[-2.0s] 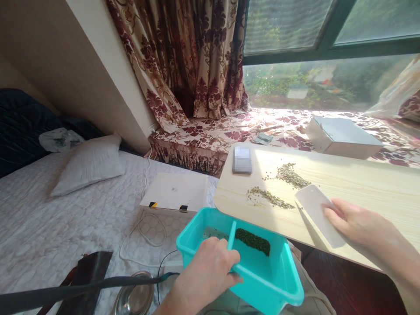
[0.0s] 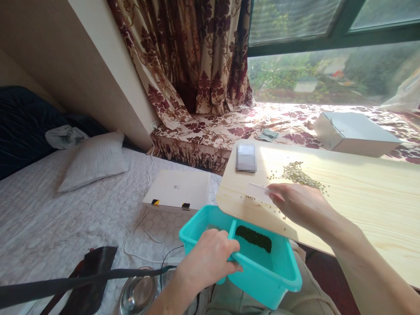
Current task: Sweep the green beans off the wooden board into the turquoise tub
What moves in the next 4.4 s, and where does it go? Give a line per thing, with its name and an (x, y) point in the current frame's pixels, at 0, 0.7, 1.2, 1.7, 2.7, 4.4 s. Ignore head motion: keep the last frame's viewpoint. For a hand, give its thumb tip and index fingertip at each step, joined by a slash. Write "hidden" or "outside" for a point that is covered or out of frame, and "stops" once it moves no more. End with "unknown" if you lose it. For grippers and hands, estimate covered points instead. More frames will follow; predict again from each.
turquoise two-compartment plastic tub: (240, 253) (229, 249) (229, 248) (230, 248) (230, 248) (264, 269)
white plastic scraper card: (262, 194) (258, 200) (260, 200) (261, 203) (260, 210) (314, 230)
small pile of green beans: (255, 199) (264, 194) stops
left hand: (239, 271)/(227, 260) (230, 263)/(219, 257) (230, 266)/(219, 257) (230, 265)/(220, 256) (230, 265)/(220, 255) (264, 293)/(249, 276)
right hand: (274, 192)/(274, 201) (270, 198)/(264, 201) (275, 200)/(271, 205) (276, 202)/(271, 209) (276, 204)/(271, 209) (334, 226)/(322, 228)

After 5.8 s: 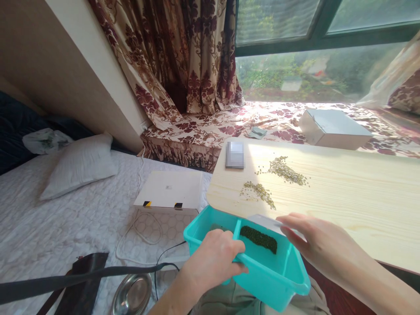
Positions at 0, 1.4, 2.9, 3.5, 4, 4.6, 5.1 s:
turquoise two-compartment plastic tub: (245, 255) (231, 248) (223, 246) stops
white plastic scraper card: (270, 225) (262, 201) (257, 205) (255, 209) (251, 208) (255, 212) (254, 211)
left hand: (244, 271)/(233, 260) (229, 272)/(219, 261) (223, 266)/(213, 259) stops
right hand: (285, 223)/(277, 227) (274, 201)/(273, 203) (268, 203)/(275, 212) (268, 208)/(267, 215) (263, 205)/(263, 213) (268, 209)/(269, 218) (268, 209)/(267, 217)

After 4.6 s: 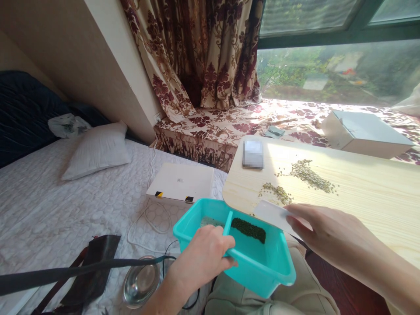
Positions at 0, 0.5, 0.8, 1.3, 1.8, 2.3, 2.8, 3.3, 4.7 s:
turquoise two-compartment plastic tub: (235, 245) (235, 245) (235, 245) (235, 245) (236, 246) (266, 263) (276, 268) (270, 266) (258, 255)
white plastic scraper card: (274, 216) (274, 215) (273, 214) (272, 217) (281, 213) (291, 209) (269, 209) (326, 219) (293, 205)
left hand: (234, 265)/(224, 256) (234, 265)/(224, 256) (234, 266)/(224, 256) (234, 266)/(224, 256) (236, 267)/(226, 257) (266, 290)/(254, 275) (275, 293)/(266, 280) (268, 293)/(256, 277) (257, 282)/(246, 267)

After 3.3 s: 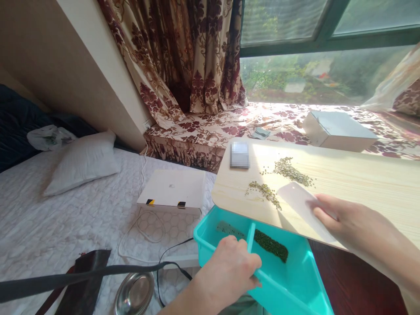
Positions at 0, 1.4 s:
turquoise two-compartment plastic tub: (260, 261) (248, 252)
white plastic scraper card: (306, 210) (277, 201)
left hand: (259, 287)/(247, 273) (248, 278)/(237, 265)
right hand: (313, 204)/(310, 212) (281, 195)/(286, 205)

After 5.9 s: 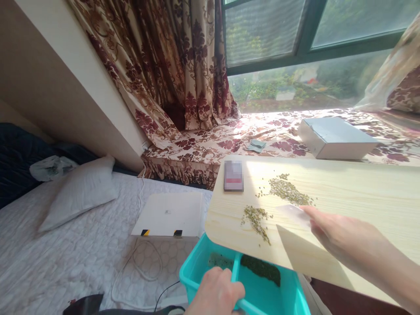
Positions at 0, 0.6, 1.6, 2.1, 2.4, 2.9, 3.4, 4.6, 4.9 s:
turquoise two-compartment plastic tub: (243, 280) (253, 299) (249, 299) (242, 297) (242, 297) (242, 298) (238, 296) stops
white plastic scraper card: (297, 215) (294, 226) (293, 239) (287, 241) (287, 245) (291, 247) (290, 250) (286, 255) (288, 240)
left hand: outside/(233, 305) outside outside outside outside outside outside stops
right hand: (313, 218)/(302, 214) (308, 233)/(295, 223) (305, 243)/(290, 233) (301, 245)/(288, 238) (299, 247)/(287, 242) (302, 249)/(289, 239) (302, 252)/(290, 244) (301, 254)/(287, 245) (302, 244)/(290, 239)

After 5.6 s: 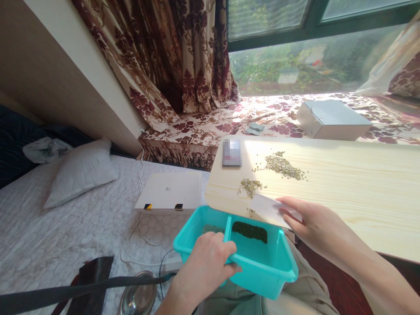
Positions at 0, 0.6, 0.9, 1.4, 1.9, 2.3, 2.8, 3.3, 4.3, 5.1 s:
turquoise two-compartment plastic tub: (235, 249) (235, 249) (229, 249) (251, 258) (260, 262) (252, 259) (250, 258) (251, 258) (250, 258) (269, 256)
white plastic scraper card: (272, 208) (266, 214) (261, 209) (296, 206) (285, 207) (283, 210) (292, 217) (287, 214) (286, 223) (265, 218)
left hand: (237, 268)/(227, 263) (236, 270)/(226, 263) (230, 268)/(222, 261) (250, 281)/(239, 270) (258, 288)/(247, 276) (252, 284)/(240, 270) (252, 282)/(238, 269) (252, 283)/(239, 271) (251, 280)/(238, 269) (275, 297)/(261, 281)
right hand: (283, 209)/(272, 208) (277, 211)/(266, 210) (271, 204)/(261, 201) (308, 207)/(299, 201) (295, 204)/(283, 202) (290, 207)/(281, 208) (303, 213)/(292, 215) (296, 210)/(285, 210) (296, 218)/(286, 222) (277, 216)/(266, 215)

